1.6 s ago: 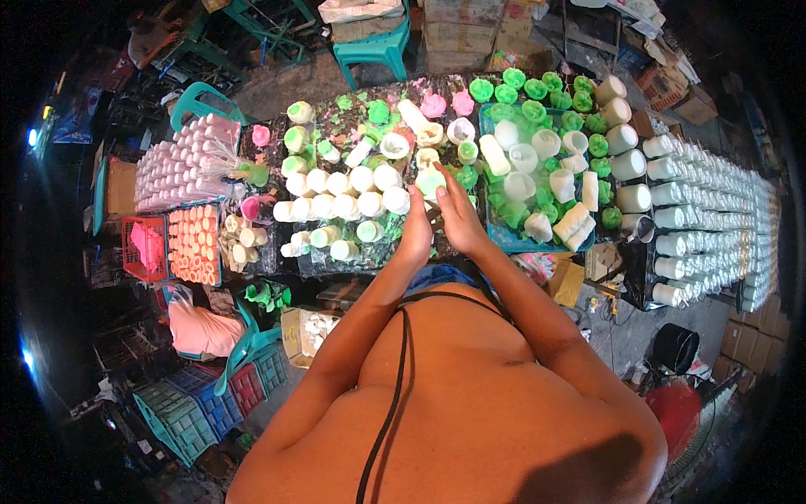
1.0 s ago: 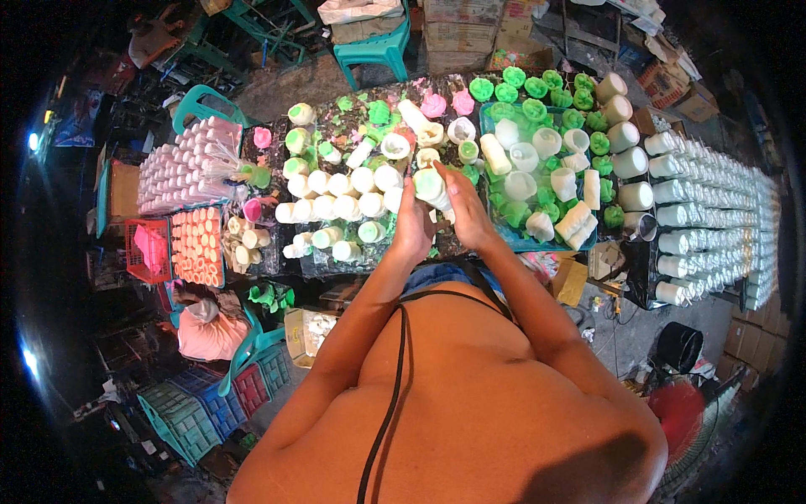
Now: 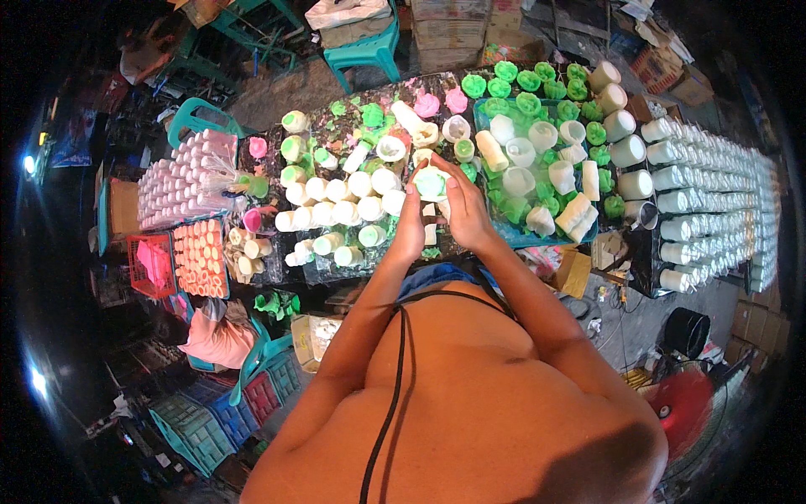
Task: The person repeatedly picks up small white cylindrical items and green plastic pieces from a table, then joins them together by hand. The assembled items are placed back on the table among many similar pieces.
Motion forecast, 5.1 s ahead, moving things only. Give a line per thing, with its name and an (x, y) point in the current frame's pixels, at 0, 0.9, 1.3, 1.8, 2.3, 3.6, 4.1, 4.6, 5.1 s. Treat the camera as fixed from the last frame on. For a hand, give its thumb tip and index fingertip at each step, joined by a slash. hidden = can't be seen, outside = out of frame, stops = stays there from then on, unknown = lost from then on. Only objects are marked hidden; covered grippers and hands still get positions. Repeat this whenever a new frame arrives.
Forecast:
white flexible candle mold: (431, 185) (427, 192) (431, 194) (432, 199) (428, 216) (428, 190) (429, 192) (425, 180) (435, 187)
white candle with green base: (429, 184) (424, 194) (424, 195) (422, 223) (422, 256) (419, 188) (395, 207) (421, 195) (431, 221)
left hand: (407, 182)/(429, 168) (394, 181)/(420, 173) (399, 188)/(421, 184) (403, 190)/(426, 181) (406, 189)/(434, 192) (416, 185)/(425, 171) (405, 183)/(418, 175) (405, 180)/(419, 157) (407, 180)/(426, 175)
right hand: (452, 177)/(436, 160) (455, 186)/(451, 170) (461, 185)/(452, 192) (464, 177)/(441, 179) (459, 177)/(444, 190) (446, 175)/(445, 177) (462, 168)/(458, 181) (439, 179)/(445, 172) (462, 166)/(449, 175)

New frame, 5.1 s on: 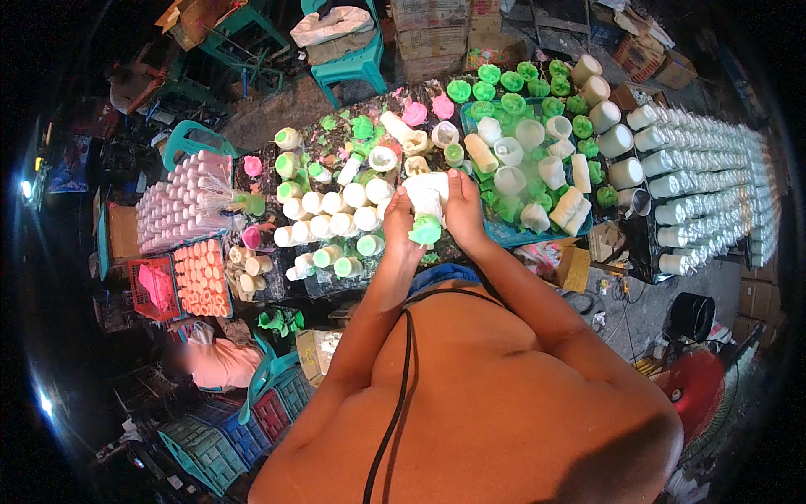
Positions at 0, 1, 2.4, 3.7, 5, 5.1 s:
white flexible candle mold: (427, 193) (428, 193) (406, 206) (443, 209) (464, 225) (459, 225)
white candle with green base: (426, 226) (428, 207) (416, 214) (550, 193) (534, 182) (534, 182)
left hand: (399, 188)/(417, 182) (407, 192)/(423, 184) (393, 206)/(406, 196) (428, 195)/(444, 197) (460, 222)/(470, 204) (454, 217)/(468, 206)
right hand: (452, 169)/(440, 180) (439, 177)/(443, 182) (408, 223)/(409, 198) (540, 211)/(557, 206) (480, 225)/(477, 219) (473, 225)/(470, 219)

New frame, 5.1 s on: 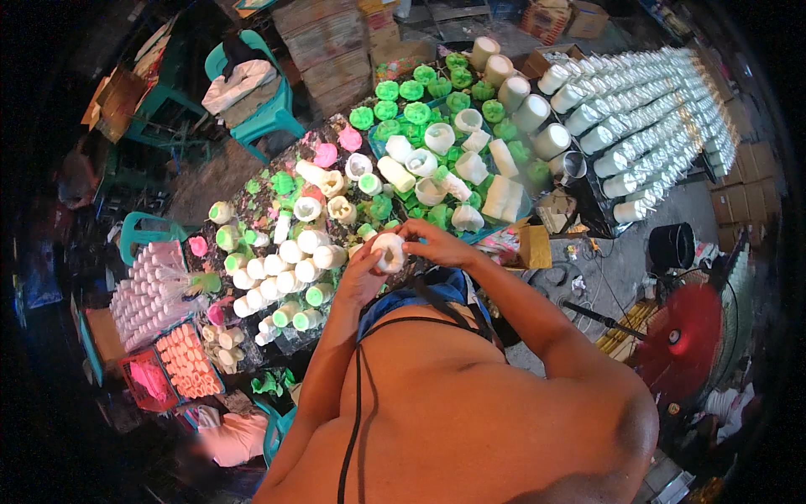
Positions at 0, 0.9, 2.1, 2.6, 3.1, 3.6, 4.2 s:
white flexible candle mold: (388, 253) (387, 239) (386, 237) (388, 237) (383, 245) (399, 237) (422, 232)
left hand: (379, 249)/(392, 232) (383, 246)/(378, 244) (381, 246)/(369, 245) (386, 239)/(378, 234) (386, 246)/(378, 236) (407, 254)/(402, 219) (415, 223)/(411, 218)
right hand: (401, 249)/(398, 244) (398, 248)/(403, 234) (395, 244)/(397, 232) (390, 242)/(395, 234) (390, 247)/(395, 233) (406, 250)/(411, 228) (429, 248)/(435, 223)

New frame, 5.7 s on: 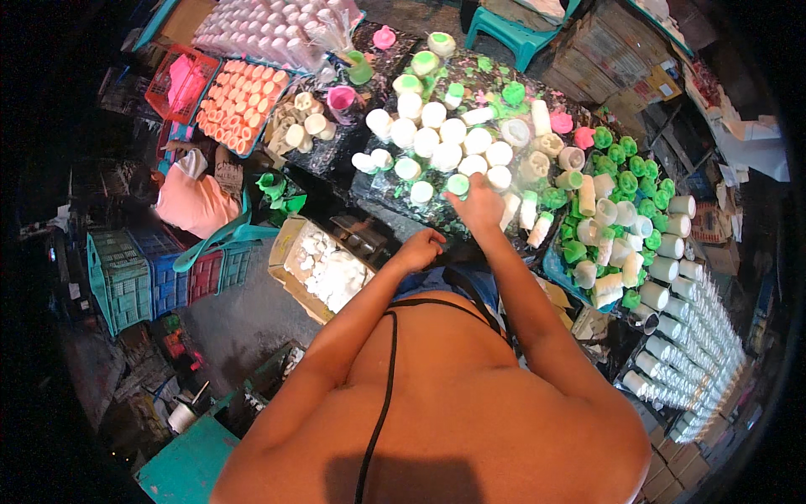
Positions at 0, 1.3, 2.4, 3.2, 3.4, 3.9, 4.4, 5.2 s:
white flexible candle mold: (458, 186) (535, 202) (551, 191) (559, 194) (550, 189) (541, 196) (535, 206) (557, 196)
white candle with green base: (458, 184) (530, 199) (543, 189) (551, 191) (543, 189) (531, 195) (513, 229) (533, 199)
left hand: (438, 248)/(441, 243) (515, 187)/(530, 180) (532, 174)/(543, 173) (541, 179)/(547, 174) (528, 171)/(537, 170) (514, 169)/(526, 173) (516, 175)/(529, 187) (537, 170)/(554, 168)
right hand: (448, 195)/(476, 183) (549, 203)/(533, 180) (565, 198)/(558, 176) (569, 196)/(558, 174) (568, 195)/(558, 174) (563, 202)/(552, 204) (560, 197)/(546, 195) (571, 196)/(565, 190)

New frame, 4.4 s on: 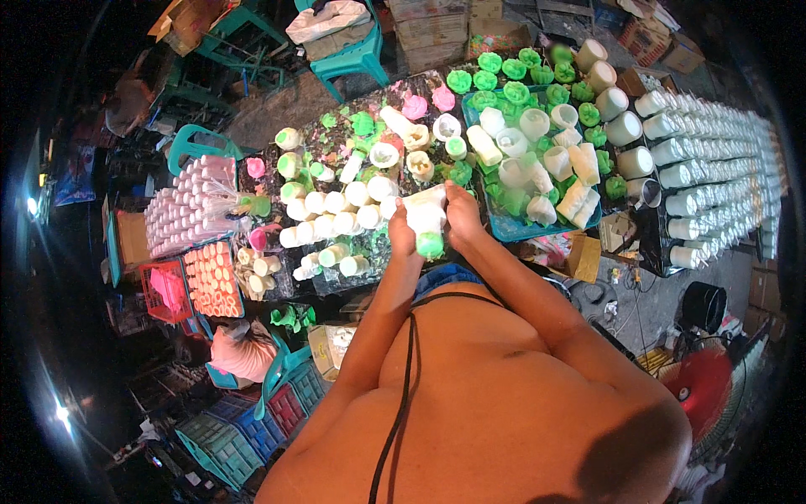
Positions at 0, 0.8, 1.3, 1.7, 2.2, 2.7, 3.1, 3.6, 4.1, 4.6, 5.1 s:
white flexible candle mold: (426, 210) (409, 200) (405, 205) (402, 190) (401, 196) (400, 209) (418, 209) (439, 209) (439, 203) (436, 208) (457, 206)
white candle with green base: (429, 241) (409, 214) (421, 210) (426, 179) (426, 186) (406, 198) (425, 189) (464, 180) (477, 174) (555, 168) (549, 161)
left hand: (395, 199)/(419, 194) (388, 192)/(406, 171) (397, 192)/(409, 175) (392, 184)/(396, 169) (390, 190)/(397, 186) (390, 199)/(399, 188) (399, 196)/(413, 187) (425, 190)/(441, 178) (410, 187)/(425, 180) (406, 191)/(427, 185) (427, 195)/(442, 186)
right hand: (447, 179)/(434, 189) (438, 180)/(435, 177) (438, 182)/(441, 184) (417, 208)/(433, 180) (413, 205)/(428, 179) (408, 219)/(420, 186) (414, 214)/(427, 194) (442, 199)/(445, 189) (470, 178)/(467, 179) (547, 184)/(557, 184) (548, 180)/(559, 168)

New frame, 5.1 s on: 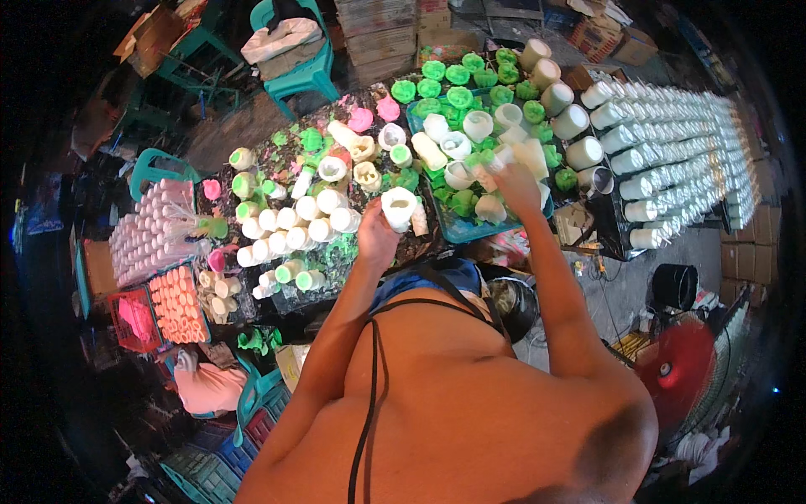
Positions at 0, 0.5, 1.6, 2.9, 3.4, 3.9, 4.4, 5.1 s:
white flexible candle mold: (398, 208) (406, 209) (345, 265) (333, 261) (314, 264) stops
white mold with green-topped candle: (309, 280) (309, 280) (309, 280) (302, 277) (293, 279) (319, 240) (343, 221) (380, 196)
left hand: (374, 203)/(389, 193) (385, 204)/(392, 197) (344, 271)/(340, 271) (311, 272)/(293, 276) (304, 275)/(283, 270) (327, 247)/(310, 232) (317, 226)/(329, 202) (367, 198)/(379, 183)
right hand: (496, 179)/(507, 167) (497, 187)/(507, 178) (344, 264)/(341, 255) (336, 251)/(339, 246) (321, 259)/(323, 248) (325, 225)/(320, 232) (353, 209)/(347, 202) (396, 192)/(391, 169)

